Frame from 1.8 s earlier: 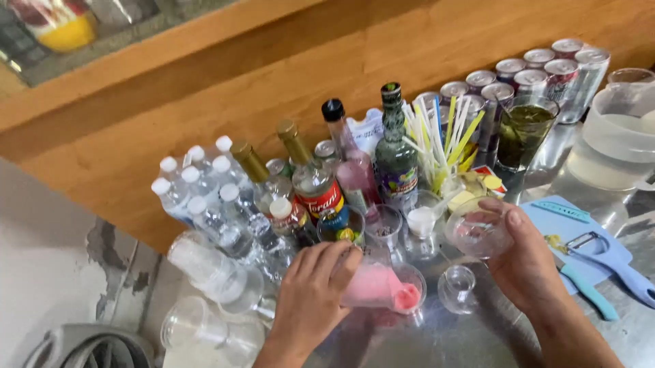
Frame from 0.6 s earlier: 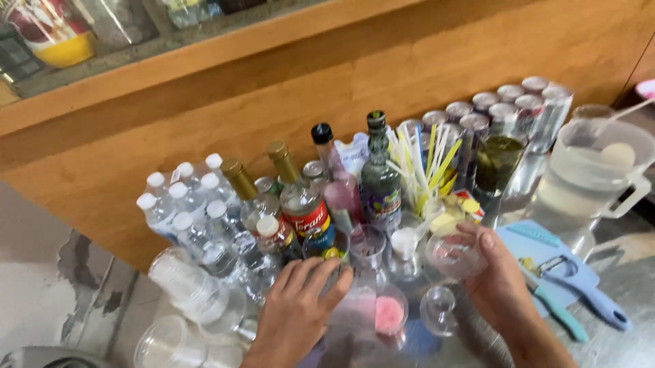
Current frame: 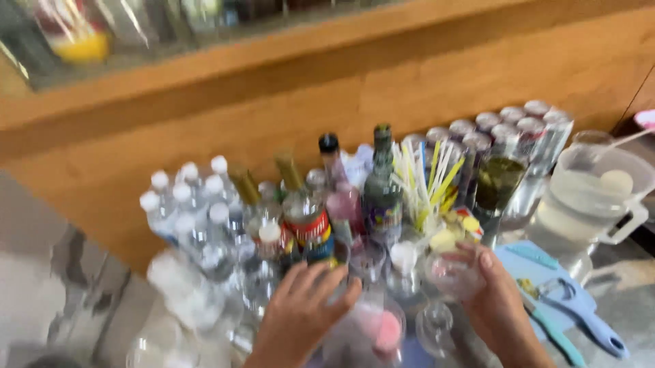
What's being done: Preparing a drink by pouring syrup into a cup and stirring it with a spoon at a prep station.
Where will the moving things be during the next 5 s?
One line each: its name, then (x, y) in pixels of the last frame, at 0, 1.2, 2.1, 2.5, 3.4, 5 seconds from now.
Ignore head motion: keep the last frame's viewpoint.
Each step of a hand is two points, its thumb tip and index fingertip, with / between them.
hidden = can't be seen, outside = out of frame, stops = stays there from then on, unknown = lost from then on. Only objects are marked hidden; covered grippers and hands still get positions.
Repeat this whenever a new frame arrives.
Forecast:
clear plastic shaker body: (353, 322) (349, 292) (342, 312) (344, 313) (332, 320) (314, 339)
clear shaker strainer lid: (453, 275) (451, 270) (452, 269) (446, 272) (430, 273) (301, 320)
left hand: (332, 290)/(354, 284) (345, 285)/(374, 282) (316, 305)/(344, 280) (344, 338)/(321, 296) (351, 351)/(309, 300) outside
right hand: (483, 256)/(458, 245) (479, 250)/(455, 242) (477, 255)/(453, 247) (466, 263)/(453, 246) (460, 266)/(442, 253) outside/(296, 265)

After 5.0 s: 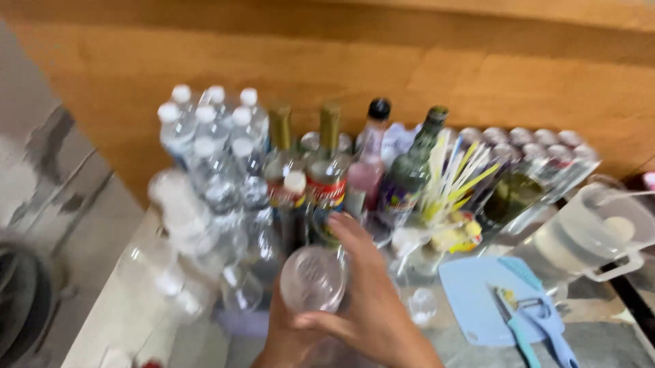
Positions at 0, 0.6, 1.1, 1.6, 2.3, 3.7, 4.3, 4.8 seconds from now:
clear plastic shaker body: (311, 296) (321, 296) (307, 292) (306, 290) (325, 264) (518, 232) (510, 224) (509, 229)
clear shaker strainer lid: (312, 276) (328, 270) (310, 269) (312, 271) (361, 238) (551, 208) (535, 200) (537, 205)
small clear shaker cap: (422, 305) (445, 290) (315, 253) (318, 259) (381, 221) (570, 197) (549, 186) (554, 189)
left hand: outside/(306, 334) (344, 311)/(306, 261) (335, 301)/(302, 257) (340, 340)/(304, 291) (341, 313)/(285, 257) (361, 323)/(347, 273) (361, 322)/(350, 275) (359, 325)/(349, 281)
right hand: (297, 323)/(333, 223) (433, 297)/(443, 274) (306, 262)/(311, 239) (304, 273)/(310, 253) (320, 281)/(395, 226) (514, 213)/(589, 195) (507, 207)/(564, 178) (512, 220)/(570, 186)

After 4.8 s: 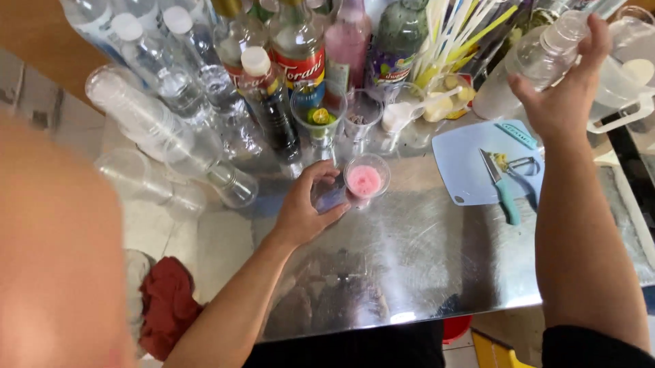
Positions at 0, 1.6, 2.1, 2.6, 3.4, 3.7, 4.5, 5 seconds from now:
clear plastic shaker body: (504, 90) (501, 107) stops
Torani syrup bottle with red and blue label: (299, 53) hidden hidden (490, 22) (319, 152) (305, 147) (299, 136) (335, 153)
gold bottle cap: hidden hidden hidden hidden (432, 73) (398, 42) (416, 162) (421, 195)
left hand: (342, 208)/(329, 169) (346, 199)/(331, 160) (345, 196)/(328, 157) (324, 197)/(304, 159) (259, 175)/(308, 178) (256, 170)/(307, 177) (254, 168)/(304, 176) (272, 185)/(317, 190)

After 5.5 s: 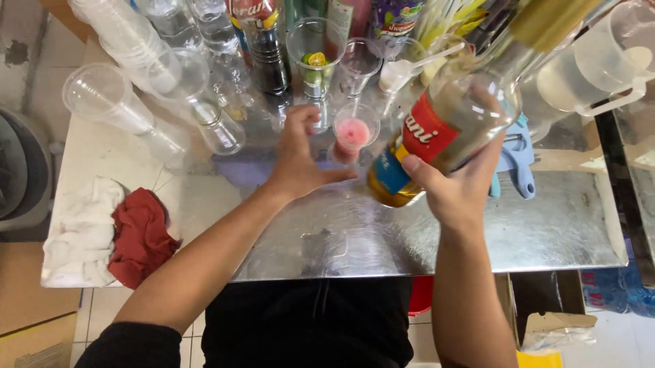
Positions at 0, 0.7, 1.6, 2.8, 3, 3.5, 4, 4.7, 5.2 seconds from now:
Torani syrup bottle with red and blue label: (445, 125) (431, 161) (391, 161) (189, 199) (178, 182) (166, 161) (183, 151) (191, 148) (197, 144)
plastic cup of pink drink: (353, 132) (316, 134) stops
white plastic spoon: (425, 61) (425, 61) (425, 61) (430, 60) (446, 52) (440, 66) (367, 109) (358, 115) (357, 115)
left hand: (355, 180)/(319, 112) (327, 157)/(308, 119) (385, 211)/(366, 130) (231, 227)/(183, 175) (219, 223)/(163, 148) (199, 206)/(156, 128) (201, 188)/(178, 124) (194, 181)/(185, 120) (194, 174)/(190, 114)
right hand: (396, 156)/(477, 88) (395, 184)/(456, 135) (472, 163)/(445, 125) (457, 47)/(445, 50) (461, 49)/(450, 51) (496, 61)/(469, 66) (403, 99)/(388, 103) (390, 99)/(376, 108) (390, 98)/(375, 106)

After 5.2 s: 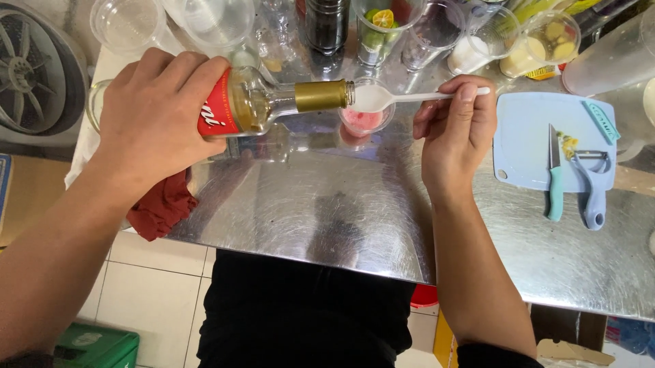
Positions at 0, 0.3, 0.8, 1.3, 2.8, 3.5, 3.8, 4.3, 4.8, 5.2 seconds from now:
Torani syrup bottle with red and blue label: (225, 102) (226, 101) (225, 96) (221, 94) (224, 95) (238, 109) (242, 104) (198, 95) (192, 102) (192, 102)
left hand: (217, 136)/(221, 65) (216, 128)/(225, 66) (216, 121)/(223, 57) (207, 112)/(219, 57) (211, 113)/(221, 56) (236, 144)/(235, 73) (257, 148)/(237, 65) (247, 124)/(164, 70) (256, 155)/(137, 146) (368, 150)/(339, 77)

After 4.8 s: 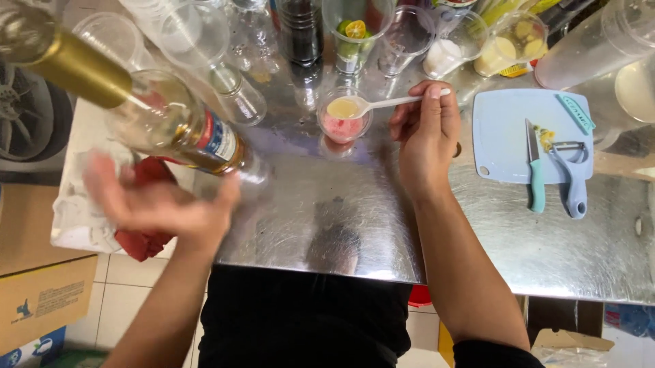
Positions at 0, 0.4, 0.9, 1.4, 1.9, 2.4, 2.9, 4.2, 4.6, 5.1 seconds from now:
plastic cup of pink drink: (344, 120) (344, 120) (342, 122) (343, 124) (341, 123) (341, 122) (339, 120) (338, 121) (331, 111) (326, 107)
white plastic spoon: (389, 102) (387, 103) (383, 105) (379, 105) (378, 104) (380, 102) (378, 100) (375, 106) (363, 110) (335, 123)
left hand: (237, 171)/(116, 172) (349, 158)/(314, 90) (346, 147)/(325, 90) (340, 152)/(328, 94) (347, 148)/(330, 102) (342, 150)/(325, 99) (348, 149)/(316, 84) (348, 147)/(311, 85) (348, 137)/(306, 80) (343, 127)/(304, 79)
right hand: (436, 88)/(412, 98) (436, 88)/(412, 99) (434, 89)/(413, 94) (428, 90)/(408, 96) (426, 90)/(408, 96) (427, 90)/(409, 95) (419, 89)/(403, 97) (406, 111)/(396, 113) (380, 143)/(377, 130) (348, 155)/(346, 143)

